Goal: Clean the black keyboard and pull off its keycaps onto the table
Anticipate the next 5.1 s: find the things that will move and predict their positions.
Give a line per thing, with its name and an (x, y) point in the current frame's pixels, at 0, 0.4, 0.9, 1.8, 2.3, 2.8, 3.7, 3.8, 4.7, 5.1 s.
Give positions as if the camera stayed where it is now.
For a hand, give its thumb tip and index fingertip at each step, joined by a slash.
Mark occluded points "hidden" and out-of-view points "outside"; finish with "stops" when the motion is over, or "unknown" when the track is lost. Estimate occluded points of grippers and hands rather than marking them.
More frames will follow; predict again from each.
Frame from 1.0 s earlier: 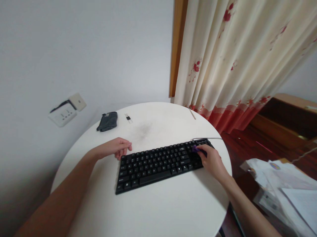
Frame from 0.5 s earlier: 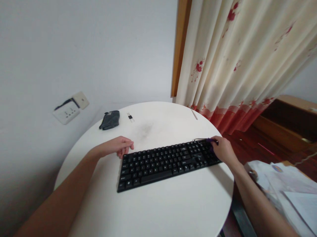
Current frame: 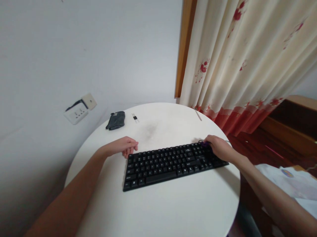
purple cleaning cloth: (206, 144) (219, 144) (222, 145) (224, 148) (215, 142) (237, 158) (208, 148) (199, 143) (199, 142) (204, 166)
right hand: (211, 144)/(204, 145) (222, 143)/(215, 143) (221, 147)/(215, 146) (225, 149)/(217, 147) (218, 143)/(211, 142) (233, 154)/(228, 154) (211, 145)/(204, 146) (204, 144)/(197, 145) (201, 140)/(195, 140) (208, 164)/(201, 168)

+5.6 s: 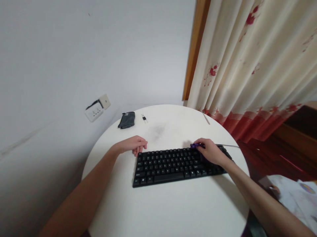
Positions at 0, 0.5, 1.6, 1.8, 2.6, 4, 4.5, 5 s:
purple cleaning cloth: (197, 145) (184, 171) (180, 154) (162, 166) (153, 171) (129, 191) (145, 151) (144, 178)
right hand: (200, 148)/(195, 147) (185, 166)/(176, 167) (179, 148)/(175, 148) (167, 167)/(161, 169) (159, 174)/(152, 174) (137, 194)/(130, 195) (150, 153)/(145, 153) (149, 170)/(141, 173)

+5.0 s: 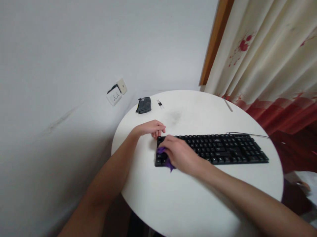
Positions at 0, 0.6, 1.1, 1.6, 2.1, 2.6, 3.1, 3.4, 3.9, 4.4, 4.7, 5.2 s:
purple cleaning cloth: (165, 157) (157, 179) (188, 142) (177, 160) (241, 97) (212, 102) (214, 100) (218, 100) stops
black keyboard: (209, 149) (209, 149) (209, 149) (209, 149) (209, 149) (209, 149) (209, 149) (209, 149) (209, 149) (209, 149) (209, 149) (218, 146)
left hand: (167, 128)/(164, 133) (167, 128)/(163, 133) (167, 128)/(163, 133) (166, 127)/(162, 133) (167, 127)/(162, 133) (166, 128)/(161, 134) (166, 129)/(160, 134) (166, 129)/(160, 134) (166, 129)/(161, 134) (164, 128)/(163, 132) (155, 159)/(160, 133) (175, 171)/(172, 136)
right hand: (169, 151)/(161, 153) (168, 178)/(158, 180) (194, 147)/(189, 146) (182, 153)/(175, 154) (243, 90)/(238, 91) (216, 98)/(213, 98) (208, 101)/(216, 99) (216, 100)/(222, 98) (215, 102)/(217, 101) (230, 107)/(225, 107) (230, 139)/(227, 130) (236, 141)/(233, 130)

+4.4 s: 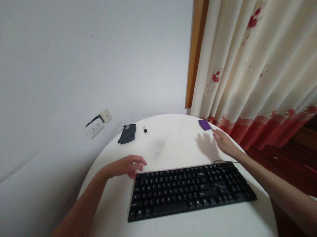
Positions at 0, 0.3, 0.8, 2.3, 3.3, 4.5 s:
black keyboard: (191, 189) (191, 189) (203, 184) (211, 181) stops
black wire keycap puller: (145, 131) (145, 131) (145, 131) (173, 150) (173, 149) (163, 164)
left hand: (146, 165)/(146, 167) (131, 211)/(141, 171) (157, 225)/(155, 174) (164, 154)/(165, 155) (162, 160)/(164, 159) (157, 171)/(157, 174)
right hand: (213, 133)/(210, 132) (217, 170)/(214, 159) (225, 172)/(220, 158) (169, 143)/(174, 150) (168, 149)/(169, 152) (160, 165)/(163, 171)

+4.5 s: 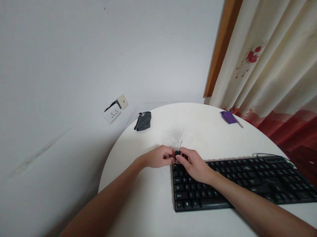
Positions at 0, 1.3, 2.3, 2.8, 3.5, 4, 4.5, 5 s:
black wire keycap puller: (178, 154) (187, 142) stops
black keycap: (175, 166) (180, 153) (159, 131) stops
left hand: (174, 162)/(173, 164) (181, 157)/(185, 153) (160, 133)/(159, 130) (160, 133)/(159, 127) stops
right hand: (177, 156)/(181, 163) (184, 143)/(184, 149) (184, 145)/(181, 151) stops

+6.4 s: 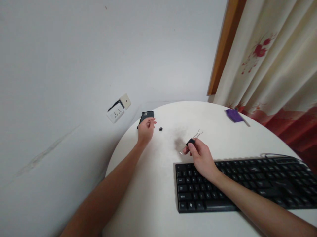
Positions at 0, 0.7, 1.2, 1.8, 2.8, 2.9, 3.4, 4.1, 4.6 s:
black wire keycap puller: (191, 142) (196, 146) (189, 160) (195, 148) (200, 144) stops
black keycap: (188, 166) (188, 166) (188, 166) (189, 161) (192, 150) (192, 151) (179, 136) (167, 129) (167, 129)
left hand: (154, 122)/(156, 120) (187, 175)/(190, 165) (189, 173)/(186, 167) (190, 165)/(192, 161) (191, 153)/(197, 152) (191, 154)/(196, 152) (180, 138)/(181, 135) (166, 130)/(167, 126) (167, 131)/(167, 125)
right hand: (189, 143)/(187, 149) (194, 148)/(195, 154) (190, 163)/(189, 168) (194, 149)/(195, 157) (198, 145)/(195, 150) (198, 145)/(195, 150) stops

